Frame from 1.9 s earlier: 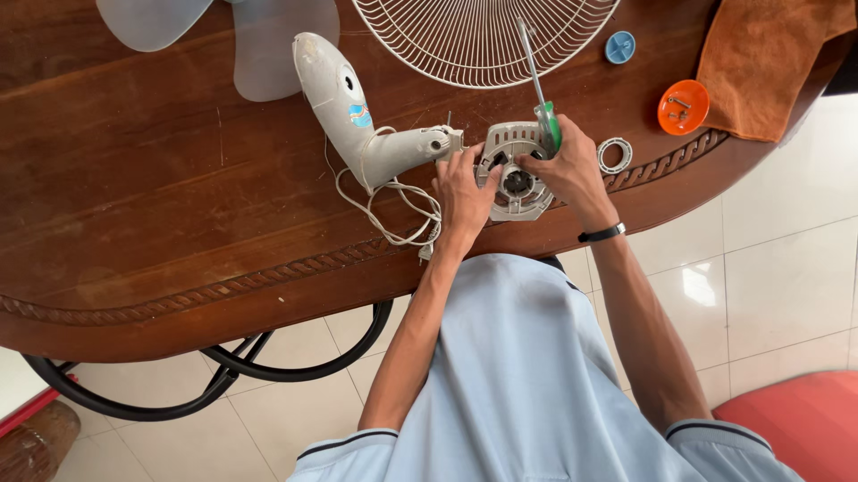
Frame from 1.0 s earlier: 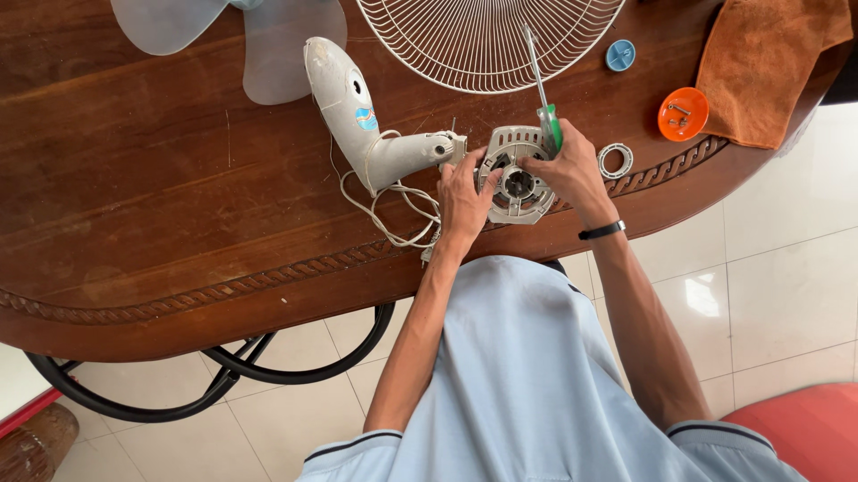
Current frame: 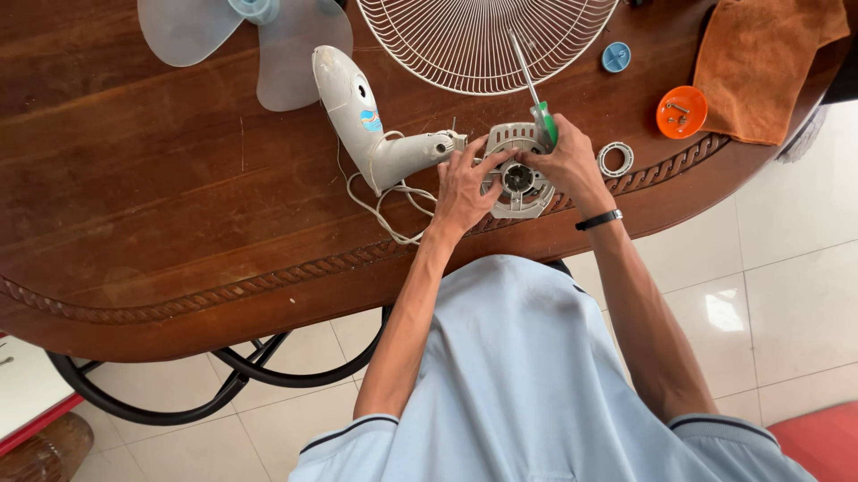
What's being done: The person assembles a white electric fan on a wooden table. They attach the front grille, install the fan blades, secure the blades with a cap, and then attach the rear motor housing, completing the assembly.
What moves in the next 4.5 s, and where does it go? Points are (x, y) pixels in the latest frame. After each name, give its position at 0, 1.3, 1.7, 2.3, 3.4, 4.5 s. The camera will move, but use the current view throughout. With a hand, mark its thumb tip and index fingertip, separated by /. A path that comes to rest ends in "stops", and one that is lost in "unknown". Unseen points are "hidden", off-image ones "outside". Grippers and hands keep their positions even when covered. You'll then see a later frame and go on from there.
green-handled screwdriver: (538, 104) (568, 177) (562, 175) (546, 170) hidden (522, 148)
right hand: (516, 155)/(543, 140) (577, 196)/(585, 173) (574, 191)/(576, 171) (548, 186)/(575, 158) (513, 170)/(519, 150) (519, 165)/(530, 135)

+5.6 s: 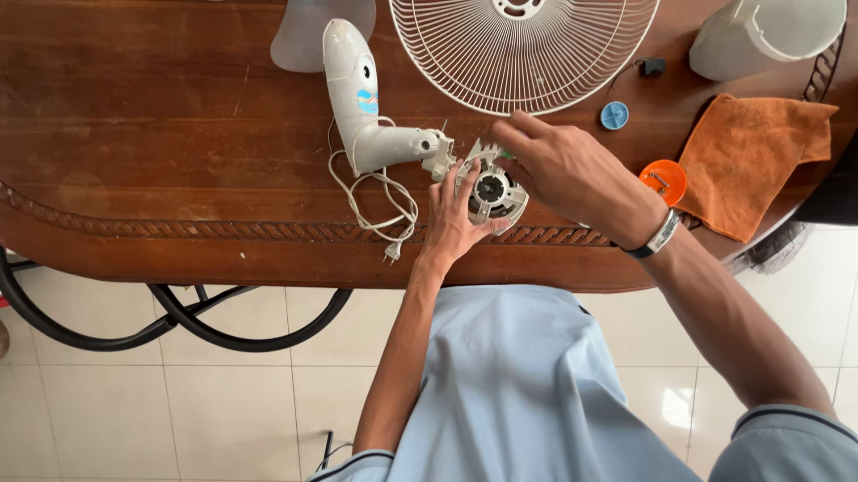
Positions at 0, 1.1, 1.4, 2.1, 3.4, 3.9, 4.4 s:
green-handled screwdriver: (501, 154) (493, 168) (503, 166) (495, 165) (467, 190) (479, 194) (590, 175)
white fan body with motor housing: (417, 143) (418, 143) (417, 146) (411, 146) (403, 153) stops
left hand: (510, 229)/(477, 161) (510, 228)/(490, 169) (510, 229)/(490, 168) (503, 229)/(485, 166) (494, 235)/(478, 173) stops
right hand: (493, 169)/(506, 142) (480, 168)/(501, 139) (502, 177)/(506, 143) (472, 161)/(507, 155) (466, 203)/(479, 182) (473, 207)/(487, 185) (627, 179)/(634, 186)

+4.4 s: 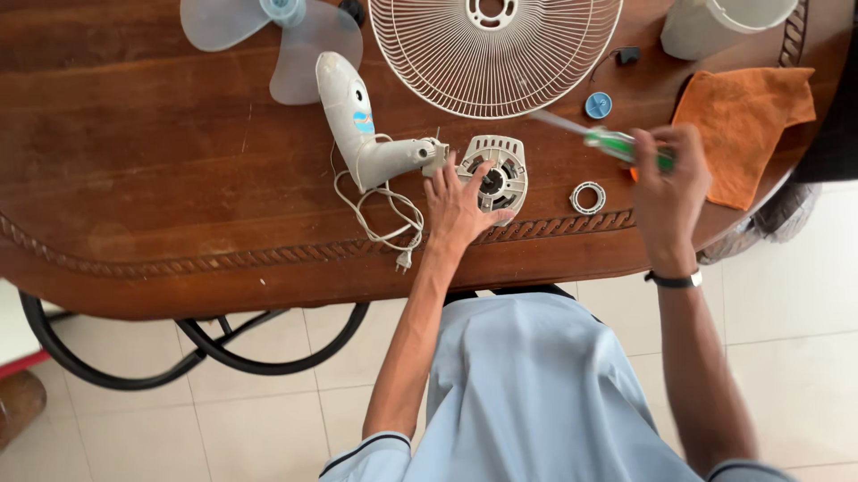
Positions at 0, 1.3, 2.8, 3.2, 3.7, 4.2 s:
green-handled screwdriver: (601, 138) (638, 152) (510, 208) (496, 210) (511, 205) (512, 207)
left hand: (512, 219)/(490, 159) (499, 206)/(468, 176) (479, 233)/(479, 231) (468, 225)/(473, 227) (461, 192)/(449, 173) (461, 207)/(463, 162)
right hand: (637, 134)/(644, 142) (630, 167)/(643, 170) (486, 229)/(489, 229) (473, 225)/(472, 222) (486, 217)/(485, 219) (487, 215)/(486, 216)

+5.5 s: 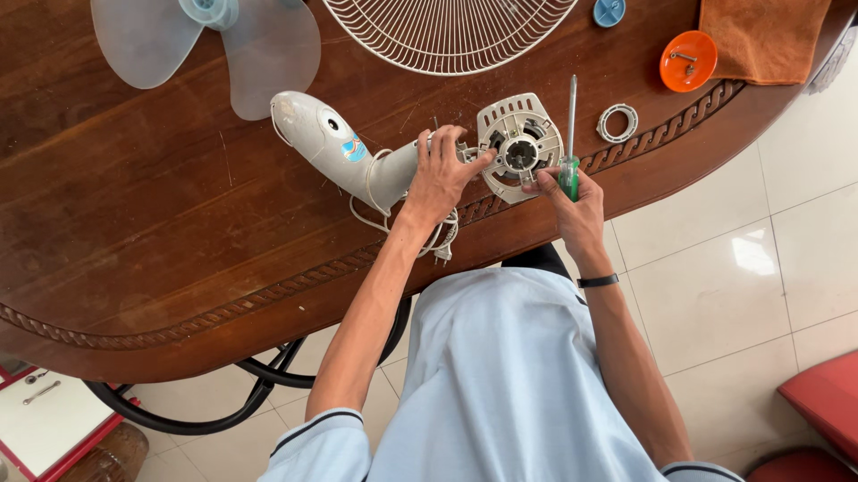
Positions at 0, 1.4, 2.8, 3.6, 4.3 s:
green-handled screwdriver: (570, 157) (573, 127) (700, 64) (695, 115) hidden
white fan body with motor housing: (409, 162) (405, 156) (430, 153) stops
white plastic lock ring: (617, 123) (617, 123) (617, 123) (631, 137) (667, 132)
left hand: (456, 161)/(492, 153) (463, 164)/(491, 149) (579, 156)/(591, 134) (622, 160)/(624, 148) (703, 150)/(682, 148)
right hand: (542, 175)/(540, 174) (546, 147)/(549, 158) (678, 91)/(683, 97) (684, 134)/(702, 142) (623, 72)/(633, 69)

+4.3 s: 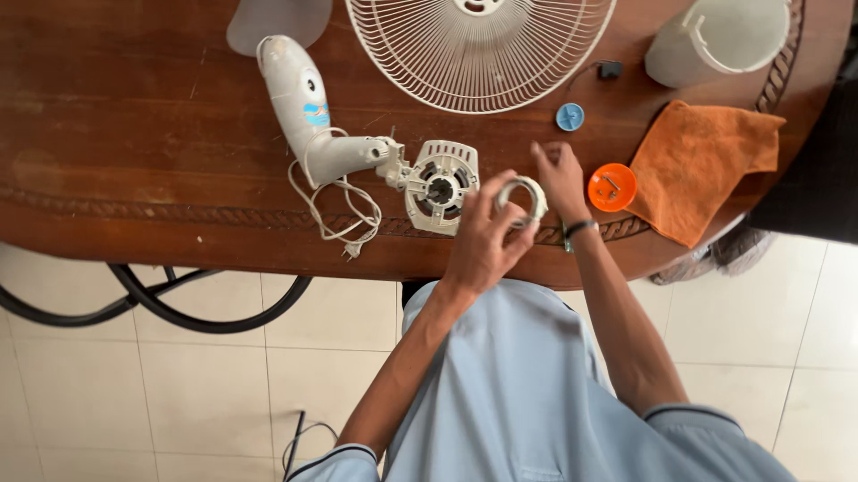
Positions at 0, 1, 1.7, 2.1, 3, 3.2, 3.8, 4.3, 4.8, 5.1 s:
white plastic lock ring: (520, 202) (272, 184) (259, 180) (256, 211) (284, 221) (291, 227) (263, 213) (392, 217) (408, 166) (397, 153)
white wire fan grille: (479, 13) outside (393, 74) (340, 146) (368, 145) (371, 150) (333, 127) (333, 127) (333, 127) (317, 127)
left hand: (537, 227)/(524, 219) (264, 190)/(273, 174) (229, 167)/(252, 154) (262, 195)/(260, 191) (298, 218)/(291, 207) (304, 225)/(296, 215) (286, 202)/(262, 188) (413, 253)/(390, 166) (373, 174)/(384, 154) (377, 162)/(381, 145)
right hand: (534, 148)/(546, 151) (488, 75)/(481, 79) (492, 228)/(476, 223) (461, 292)/(459, 286) (468, 288)/(464, 284) (464, 288)/(471, 285) (423, 218)/(454, 201) (407, 219)/(398, 202) (387, 188)/(409, 138) (384, 177)/(389, 124)

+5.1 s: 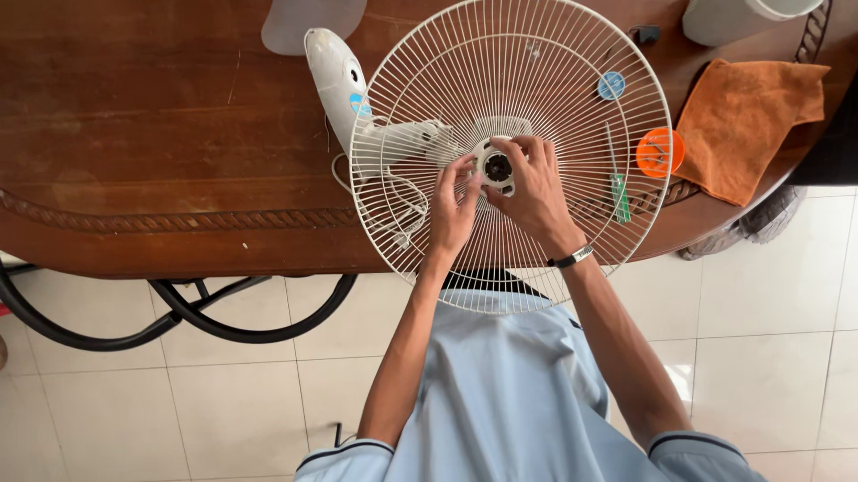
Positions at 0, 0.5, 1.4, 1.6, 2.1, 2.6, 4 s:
left hand: (478, 179)/(473, 160) (488, 183)/(476, 157) (504, 214)/(483, 141) (507, 209)/(481, 140) (505, 209)/(482, 139) (505, 206)/(483, 136) (502, 204)/(483, 131)
right hand: (486, 193)/(496, 141) (496, 197)/(490, 144) (494, 209)/(524, 166) (501, 209)/(532, 167) (499, 203)/(531, 165) (496, 202)/(529, 180) (496, 198)/(524, 147)

